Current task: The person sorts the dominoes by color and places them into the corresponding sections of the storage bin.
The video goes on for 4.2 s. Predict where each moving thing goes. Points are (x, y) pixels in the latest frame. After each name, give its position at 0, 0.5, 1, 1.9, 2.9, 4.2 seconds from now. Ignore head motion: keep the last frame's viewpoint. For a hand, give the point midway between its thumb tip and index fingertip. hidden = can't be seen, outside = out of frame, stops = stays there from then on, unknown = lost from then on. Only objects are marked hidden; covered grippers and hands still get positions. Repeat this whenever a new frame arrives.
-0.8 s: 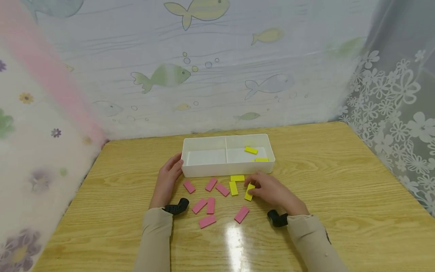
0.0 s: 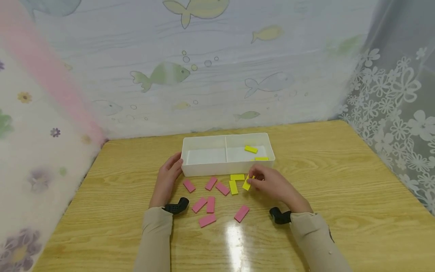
yellow domino: (248, 183) (255, 164) (259, 157) (260, 152) stops
right hand: (246, 180) (255, 164) (260, 158) (262, 156) (262, 157) (259, 159)

